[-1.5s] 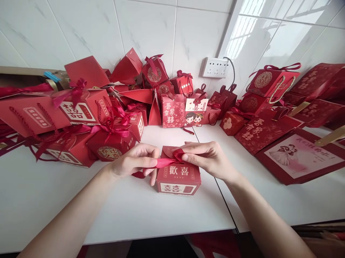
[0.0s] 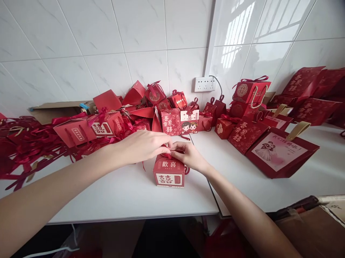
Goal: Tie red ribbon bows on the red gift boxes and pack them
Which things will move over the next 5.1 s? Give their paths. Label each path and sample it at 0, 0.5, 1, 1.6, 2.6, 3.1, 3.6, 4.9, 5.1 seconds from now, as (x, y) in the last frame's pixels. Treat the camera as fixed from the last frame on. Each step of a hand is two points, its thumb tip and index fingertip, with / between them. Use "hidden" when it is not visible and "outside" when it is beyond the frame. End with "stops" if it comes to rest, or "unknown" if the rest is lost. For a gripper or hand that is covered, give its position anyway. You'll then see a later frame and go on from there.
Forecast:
red gift box with white Chinese characters: (170, 170) (169, 168) (170, 170) (169, 171) (170, 172) (171, 172) (171, 175) (164, 188) (163, 187)
red satin ribbon: (168, 153) (168, 150) (168, 151) (167, 155) (170, 153) (169, 154) (171, 155) (166, 168) (168, 169)
left hand: (169, 149)/(169, 151) (174, 143)/(173, 144) (175, 142)/(171, 145) (163, 151)/(165, 152) (167, 152)/(166, 156) (170, 154)/(165, 157) (172, 153)/(168, 157) (159, 163)/(160, 169) (154, 165)/(154, 172)
right hand: (168, 152)/(167, 153) (168, 154)/(169, 155) (168, 155)/(172, 150) (169, 153)/(175, 149) (172, 153)/(175, 152) (171, 154)/(175, 154) (172, 153)/(175, 154) (178, 171)/(175, 173) (186, 172)/(181, 174)

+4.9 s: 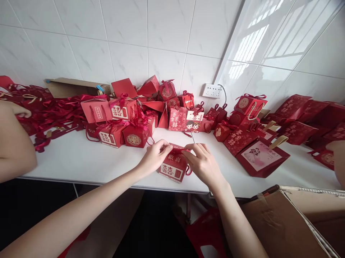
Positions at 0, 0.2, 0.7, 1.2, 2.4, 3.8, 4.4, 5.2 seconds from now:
red gift box with white Chinese characters: (174, 164) (172, 164) (174, 168) (172, 169) (171, 186) (174, 184) stops
red satin ribbon: (177, 150) (178, 151) (178, 157) (175, 159) (170, 174) (177, 178) (177, 181) (176, 178)
left hand: (172, 145)/(170, 151) (168, 147)/(166, 152) (168, 157)/(166, 160) (163, 157)/(159, 163) (158, 173)/(160, 170) (171, 176)/(173, 176) (170, 178)/(173, 180) (170, 178)/(172, 182)
right hand: (186, 153)/(183, 155) (192, 155)/(187, 157) (192, 157)/(195, 175) (188, 160)/(193, 171) (176, 160)/(176, 162) (196, 169)/(191, 163) (190, 159)/(190, 167) (175, 148)/(174, 151)

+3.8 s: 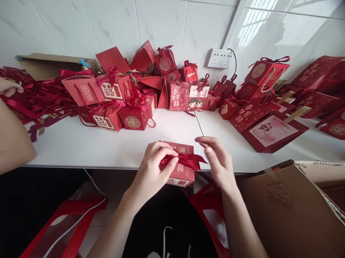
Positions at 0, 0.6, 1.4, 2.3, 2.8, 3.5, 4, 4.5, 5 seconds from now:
left hand: (175, 157)/(177, 157) (174, 159)/(177, 161) (174, 159)/(177, 163) (175, 158)/(180, 157) (176, 158)/(182, 154) (176, 158)/(184, 152) (177, 153)/(180, 151) (168, 153)/(168, 154) (168, 154)/(170, 155)
right hand: (203, 148)/(196, 143) (195, 139)/(195, 147) (178, 128)/(176, 131) (164, 133)/(170, 139) (170, 124)/(172, 131) (177, 128)/(182, 137) (190, 158)/(201, 173) (194, 152)/(203, 166) (198, 152)/(206, 164)

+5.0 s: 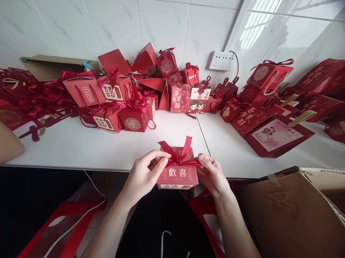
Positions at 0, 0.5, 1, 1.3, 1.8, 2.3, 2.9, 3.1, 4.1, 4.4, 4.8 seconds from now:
red gift box with white Chinese characters: (177, 169) (177, 167) (169, 151) (169, 152) (169, 152) (170, 152) (172, 154) stops
red satin ribbon: (178, 161) (180, 155) (169, 141) (168, 140) (168, 141) (173, 143) (173, 147) stops
left hand: (167, 158)/(169, 159) (173, 165)/(167, 144) (155, 154)/(151, 143) (155, 154)/(152, 145) (154, 157)/(161, 157) (170, 142)/(171, 142) (172, 145)/(172, 146) (172, 145)/(172, 146) (163, 137)/(149, 147) (161, 141)/(154, 151) (160, 140)/(152, 151)
right hand: (198, 156)/(206, 169) (209, 156)/(194, 150) (207, 162)/(203, 169) (193, 161)/(192, 161) (163, 162)/(168, 178) (189, 161)/(179, 179) (187, 168)/(187, 183) (188, 170)/(187, 184) (182, 133)/(192, 147) (188, 137)/(192, 151) (190, 138)/(192, 151)

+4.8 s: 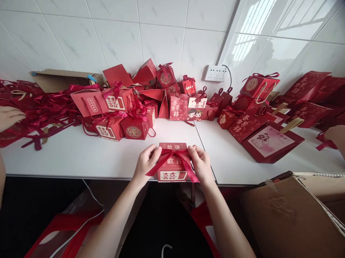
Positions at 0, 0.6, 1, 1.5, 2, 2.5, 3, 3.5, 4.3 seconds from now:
left hand: (161, 148)/(153, 158) (164, 146)/(155, 157) (164, 144)/(165, 145) (173, 154)/(174, 154) (174, 154)/(173, 155) (174, 154)/(173, 155) (174, 154)/(173, 155) (173, 150)/(172, 146) (163, 149)/(155, 161)
right hand: (189, 145)/(192, 158) (154, 182)/(156, 161) (169, 177)/(160, 175) (173, 179)/(164, 179) (170, 183)/(162, 184) (196, 168)/(198, 185) (193, 171)/(198, 187) (208, 141)/(203, 157) (190, 146)/(194, 158)

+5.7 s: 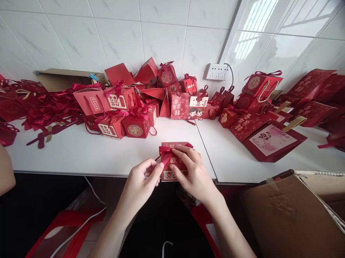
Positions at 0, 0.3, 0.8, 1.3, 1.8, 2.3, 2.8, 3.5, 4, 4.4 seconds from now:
red gift box with white Chinese characters: (176, 161) (176, 161) (176, 161) (176, 161) (178, 163) (179, 163) (177, 163) (176, 166) (178, 166) (183, 166)
red satin ribbon: (172, 151) (173, 152) (175, 151) (176, 151) (179, 154) (179, 154) (177, 153) (177, 154) (179, 155) (185, 158)
left hand: (164, 163)/(158, 177) (165, 174)/(168, 171) (165, 181)/(171, 175) (159, 156)/(162, 159) (175, 153)/(176, 151) (176, 159)/(178, 147) (163, 167)/(152, 182) (156, 165)/(156, 176) (162, 172)/(164, 175) (170, 179)/(167, 190)
right hand: (172, 165)/(171, 150) (174, 166)/(171, 154) (175, 165)/(171, 162) (169, 176)/(164, 175) (157, 185)/(154, 185) (205, 163)/(200, 172) (194, 166)/(196, 177) (196, 172)/(196, 179) (194, 175)/(196, 178) (199, 184)/(199, 187)

